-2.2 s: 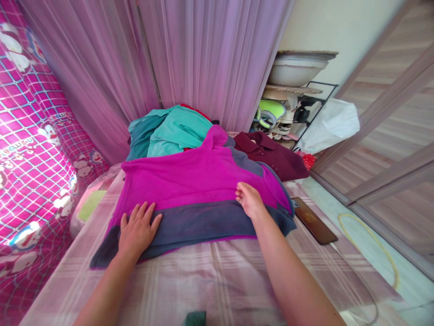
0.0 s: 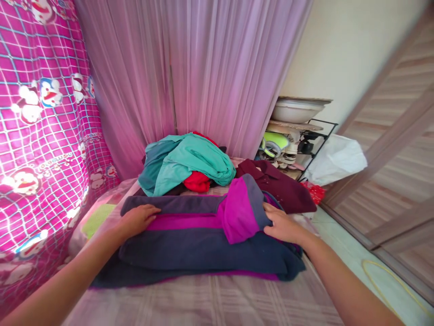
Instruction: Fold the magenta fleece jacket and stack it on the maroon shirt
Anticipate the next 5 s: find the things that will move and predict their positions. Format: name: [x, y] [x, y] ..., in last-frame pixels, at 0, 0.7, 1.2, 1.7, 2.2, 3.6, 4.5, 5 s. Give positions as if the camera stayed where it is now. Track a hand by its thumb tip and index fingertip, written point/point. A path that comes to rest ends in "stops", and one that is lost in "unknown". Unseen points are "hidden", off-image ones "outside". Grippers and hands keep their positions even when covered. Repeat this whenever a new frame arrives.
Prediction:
left hand: [156, 216]/[162, 212] [221, 207]/[223, 206] [175, 249]/[182, 241] unknown
right hand: [265, 228]/[250, 217] [255, 236]/[246, 233] [268, 219]/[251, 205] [251, 196]/[249, 196] [233, 194]/[229, 191] [247, 187]/[250, 187] [237, 192]/[241, 186] [240, 195]/[241, 187]

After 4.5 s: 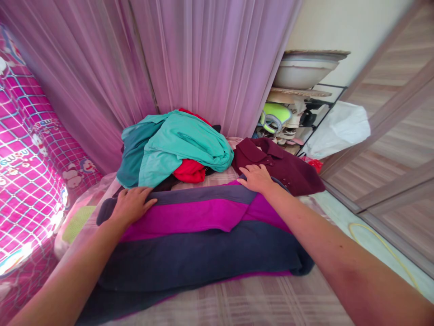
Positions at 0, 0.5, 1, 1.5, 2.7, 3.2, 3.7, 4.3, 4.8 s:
magenta and gray fleece jacket: [207, 234] [206, 234] [224, 233] [220, 235] [239, 233] [245, 229] [241, 229] [258, 220] [256, 224]
left hand: [156, 198]/[153, 192] [138, 202]/[132, 201] [117, 214]/[115, 206] [124, 210]/[119, 200] [209, 158]/[205, 152] [240, 171]/[234, 171] [219, 186]/[210, 184] [256, 174]/[245, 168] [253, 178]/[244, 169]
right hand: [237, 179]/[241, 171] [241, 182]/[242, 173] [118, 318]/[121, 271] [102, 307]/[99, 286] [220, 265]/[218, 235] [248, 241]/[247, 217] [262, 250]/[256, 235] [322, 245]/[315, 231] [280, 227]/[277, 205]

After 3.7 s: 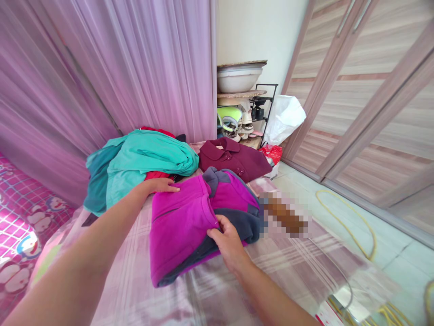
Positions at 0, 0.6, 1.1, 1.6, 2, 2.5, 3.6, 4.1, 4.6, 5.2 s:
magenta and gray fleece jacket: [202, 220] [220, 208] [218, 212] [215, 211] [200, 223] [188, 243] [200, 232] [196, 223] [195, 229] [197, 228]
left hand: [182, 189]/[178, 189] [213, 171]/[207, 168] [212, 175]/[206, 169] [189, 183]/[187, 185] [168, 199]/[161, 201] [155, 211]/[157, 211] [164, 202]/[162, 209] [157, 203]/[151, 202] [170, 207]/[167, 193] [156, 229]/[150, 226]
right hand: [210, 230]/[208, 221] [263, 214]/[260, 205] [227, 208]/[225, 192] [228, 210]/[228, 200] [225, 210]/[222, 203] [230, 219]/[241, 200] [221, 195]/[230, 193] [221, 188]/[225, 185] [206, 201]/[205, 186] [237, 219]/[239, 212]

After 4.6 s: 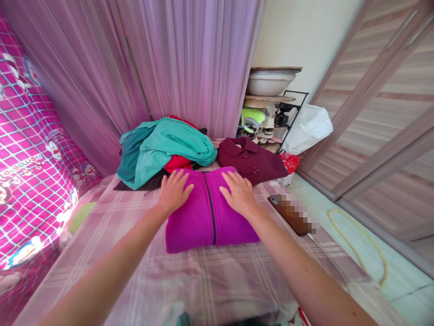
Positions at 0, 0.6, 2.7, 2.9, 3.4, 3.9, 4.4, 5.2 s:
magenta and gray fleece jacket: [210, 208] [210, 208] [249, 157] [249, 159] [252, 158] [253, 159] [257, 158] [257, 158]
left hand: [190, 186]/[188, 175] [176, 202]/[169, 200] [239, 163]/[233, 164] [238, 160]/[232, 161] [238, 162]/[235, 164] [207, 186]/[203, 183] [178, 195]/[177, 192] [140, 214]/[143, 212]
right hand: [223, 187]/[224, 175] [248, 209]/[249, 205] unknown

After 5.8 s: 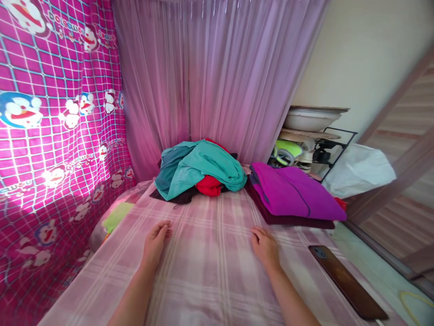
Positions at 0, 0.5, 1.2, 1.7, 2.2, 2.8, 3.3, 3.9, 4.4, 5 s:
teal jacket: [197, 166] [197, 166] [206, 163] [206, 171] [201, 178] [193, 189] [178, 199] [184, 209] stops
left hand: [170, 224]/[169, 223] [188, 201]/[185, 199] [206, 173]/[212, 167] [198, 187]/[194, 188] unknown
right hand: [256, 235]/[249, 231] [250, 217]/[245, 216] [250, 216]/[243, 215] [250, 216]/[243, 215] [250, 216]/[243, 215] [251, 215]/[245, 214] [212, 194]/[213, 190] [239, 255]/[239, 264] [239, 210]/[238, 204] [221, 198]/[220, 200]

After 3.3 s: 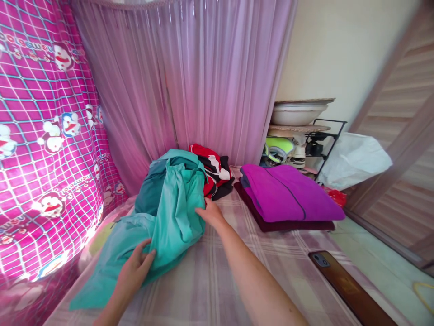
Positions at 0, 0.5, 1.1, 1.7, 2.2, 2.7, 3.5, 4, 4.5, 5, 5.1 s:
teal jacket: [163, 217] [167, 231] [170, 234] [169, 233] [175, 235] [178, 236] [176, 235] [179, 240] [178, 238] [181, 230] [181, 232]
left hand: [153, 250]/[152, 243] [202, 230]/[202, 210] [174, 248]/[176, 239] [166, 240]/[156, 217] [210, 253]/[212, 246] [211, 211]/[208, 200] [194, 212]/[185, 195] [170, 214]/[175, 214] [193, 224]/[190, 220] [197, 229]/[194, 217] [193, 229]/[191, 219]
right hand: [199, 207]/[201, 203] [232, 277]/[232, 288] [229, 223]/[229, 214] [208, 213]/[208, 214] [238, 251]/[243, 257] [206, 303]/[214, 304] [208, 298]/[200, 286] [211, 240]/[208, 226] [237, 217]/[232, 215] [239, 241]/[236, 243] [248, 250]/[245, 253]

